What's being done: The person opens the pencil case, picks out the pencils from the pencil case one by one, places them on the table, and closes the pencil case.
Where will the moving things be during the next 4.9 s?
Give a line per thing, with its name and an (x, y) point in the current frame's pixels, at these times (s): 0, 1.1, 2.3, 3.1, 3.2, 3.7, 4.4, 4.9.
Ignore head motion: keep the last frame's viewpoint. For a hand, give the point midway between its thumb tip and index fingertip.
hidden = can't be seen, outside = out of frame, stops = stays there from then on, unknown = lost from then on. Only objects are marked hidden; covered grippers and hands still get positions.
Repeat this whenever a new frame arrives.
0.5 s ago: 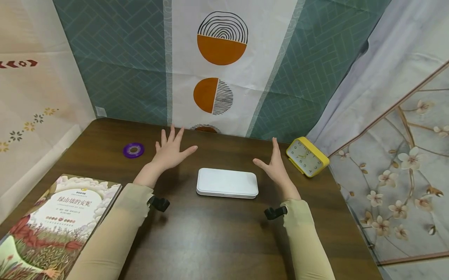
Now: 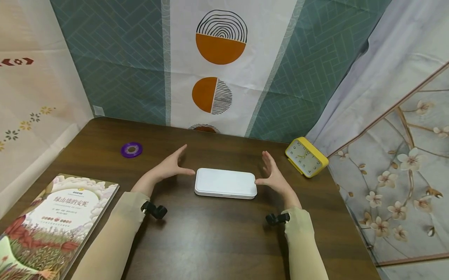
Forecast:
white pencil case: (226, 183) (226, 183) (226, 183) (226, 183) (227, 183) (226, 183) (226, 176) (226, 173)
left hand: (188, 158) (200, 178) (200, 180) (201, 180) (201, 181) (202, 179) (203, 152) (203, 144)
right hand: (257, 165) (249, 183) (248, 183) (249, 183) (249, 183) (249, 182) (250, 180) (252, 179)

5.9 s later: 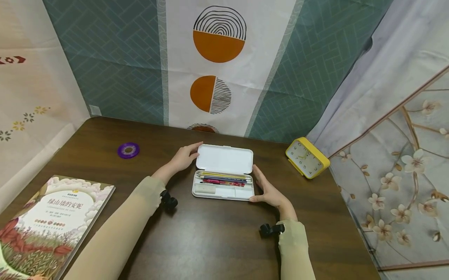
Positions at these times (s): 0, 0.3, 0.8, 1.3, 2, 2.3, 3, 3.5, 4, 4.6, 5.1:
yellow pencil: (222, 174) (222, 174) (222, 174) (222, 174) (222, 174) (222, 174) (222, 174) (232, 176) stops
left hand: (198, 147) (199, 147) (199, 147) (199, 147) (199, 142) (211, 146) (226, 173) stops

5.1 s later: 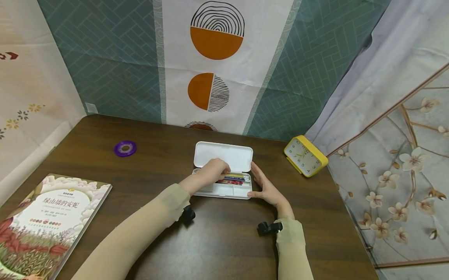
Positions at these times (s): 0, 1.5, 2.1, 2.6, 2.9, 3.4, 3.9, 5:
yellow pencil: (230, 174) (196, 139) (178, 154) (181, 160) (184, 163) (186, 165) (185, 167) (179, 171)
left hand: (225, 174) (192, 140) (174, 152) (177, 159) (180, 162) (181, 165) (181, 165) (218, 165)

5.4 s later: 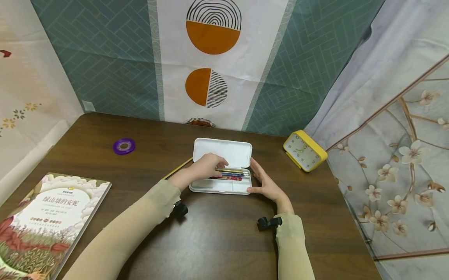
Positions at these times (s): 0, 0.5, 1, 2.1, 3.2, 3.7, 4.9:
dark purple pencil: (227, 173) (229, 174) (229, 174) (229, 174) (229, 173) (226, 168) (188, 139)
left hand: (222, 170) (224, 174) (225, 174) (224, 173) (224, 173) (223, 166) (182, 137)

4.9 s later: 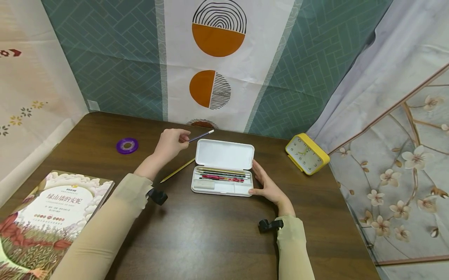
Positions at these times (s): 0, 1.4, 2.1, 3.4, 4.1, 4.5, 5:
dark purple pencil: (192, 140) (181, 158) (183, 159) hidden (177, 165) stops
dark green pencil: (223, 173) (223, 173) (223, 173) (223, 173) (223, 173) (223, 173) (232, 175)
left hand: (186, 138) (178, 155) (180, 158) (211, 158) (227, 172) (229, 176) (228, 175)

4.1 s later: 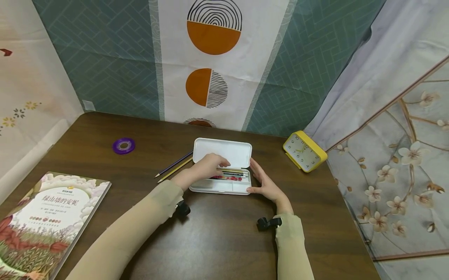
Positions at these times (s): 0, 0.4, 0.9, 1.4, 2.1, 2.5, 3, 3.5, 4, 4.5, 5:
dark green pencil: (227, 173) (227, 173) (229, 174) (229, 175) (230, 173) (230, 173) (230, 172) (229, 168) (224, 158) (206, 146) (189, 139)
left hand: (225, 171) (226, 175) (226, 174) (227, 173) (227, 172) (226, 172) (227, 172) (226, 168) (224, 155) (205, 143) (186, 137)

